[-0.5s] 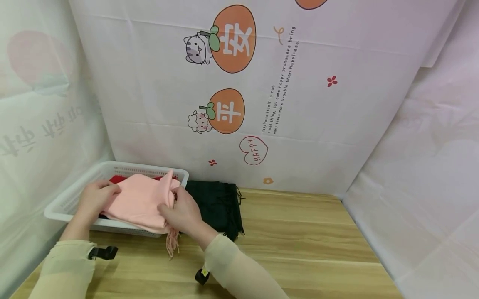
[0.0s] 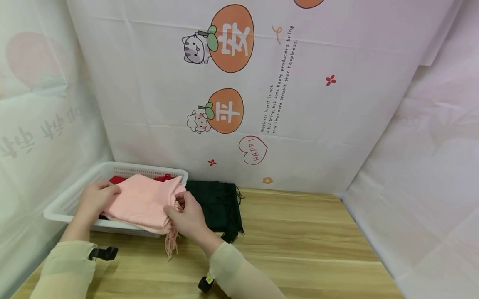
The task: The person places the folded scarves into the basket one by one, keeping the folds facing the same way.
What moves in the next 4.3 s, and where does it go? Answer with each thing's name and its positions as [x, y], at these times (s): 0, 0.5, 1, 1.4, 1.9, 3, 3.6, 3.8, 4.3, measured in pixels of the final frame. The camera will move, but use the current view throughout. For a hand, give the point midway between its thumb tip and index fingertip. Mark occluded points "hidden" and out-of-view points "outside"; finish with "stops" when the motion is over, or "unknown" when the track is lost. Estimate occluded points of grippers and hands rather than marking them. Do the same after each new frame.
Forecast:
pink folded scarf: [143, 203] [143, 203] [142, 202] [141, 202] [139, 200] [128, 193] [128, 194] [128, 195] [131, 198]
left hand: [121, 188] [121, 189] [119, 189] [117, 187] [115, 187] [105, 179] [103, 180] [102, 184] [99, 200]
right hand: [173, 203] [176, 204] [175, 206] [173, 206] [168, 204] [161, 194] [159, 198] [158, 200] [172, 198]

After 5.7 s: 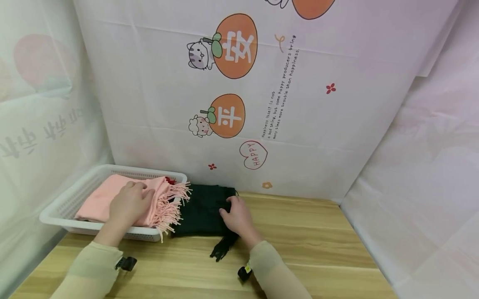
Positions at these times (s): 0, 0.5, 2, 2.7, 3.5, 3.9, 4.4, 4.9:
dark green folded scarf: [206, 211] [205, 211] [214, 211] [216, 215] [218, 217] stops
left hand: [155, 188] [171, 191] [214, 209] [209, 223] [202, 221] [204, 228] [202, 215] [203, 227]
right hand: [229, 205] [235, 208] [237, 211] [244, 220] stops

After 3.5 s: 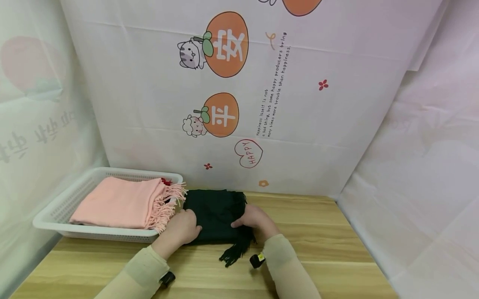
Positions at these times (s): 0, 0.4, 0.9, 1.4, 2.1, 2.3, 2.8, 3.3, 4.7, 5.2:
left hand: [199, 221] [200, 228] [199, 215] [199, 227] [200, 216] [200, 214] [205, 213] [206, 211] [204, 207] [203, 207]
right hand: [242, 218] [240, 215] [240, 214] [240, 216] [238, 213] [238, 211] [237, 206] unknown

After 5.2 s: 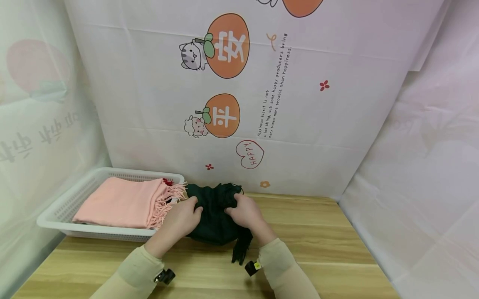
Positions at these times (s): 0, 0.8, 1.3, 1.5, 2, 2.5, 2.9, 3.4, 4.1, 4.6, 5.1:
dark green folded scarf: [214, 213] [213, 214] [212, 214] [211, 213] [211, 214] [210, 215] [210, 215] [208, 215] [206, 216] [204, 215] [202, 214]
left hand: [204, 207] [204, 207] [203, 206] [203, 206] [203, 206] [203, 206] [203, 205] [201, 204] [199, 203] [197, 204] [195, 201]
right hand: [234, 202] [233, 203] [231, 204] [230, 204] [228, 207] [228, 208] [227, 209] [226, 210] [223, 213] [220, 213] [219, 212]

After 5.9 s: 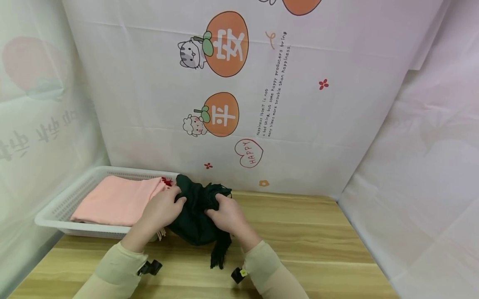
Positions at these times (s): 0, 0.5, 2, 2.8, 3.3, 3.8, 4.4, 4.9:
dark green folded scarf: [196, 210] [190, 208] [178, 203] stops
left hand: [188, 194] [181, 191] [165, 183] stops
right hand: [213, 208] [208, 204] [196, 201] [195, 203] stops

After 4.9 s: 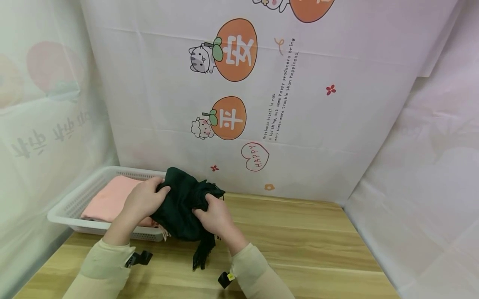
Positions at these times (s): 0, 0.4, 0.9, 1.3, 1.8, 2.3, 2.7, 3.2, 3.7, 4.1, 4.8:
dark green folded scarf: [183, 205] [183, 206] [180, 204] [170, 200] [158, 200] [150, 198] [143, 196] [137, 194] [130, 191] [130, 191] [130, 197]
left hand: [172, 183] [171, 184] [165, 181] [154, 179] [141, 176] [131, 175] [122, 171] [114, 172] [107, 171] [107, 171] [107, 180]
right hand: [201, 206] [202, 206] [201, 205] [194, 205] [182, 203] [176, 200] [169, 195] [163, 192] [158, 189] [157, 187] [156, 193]

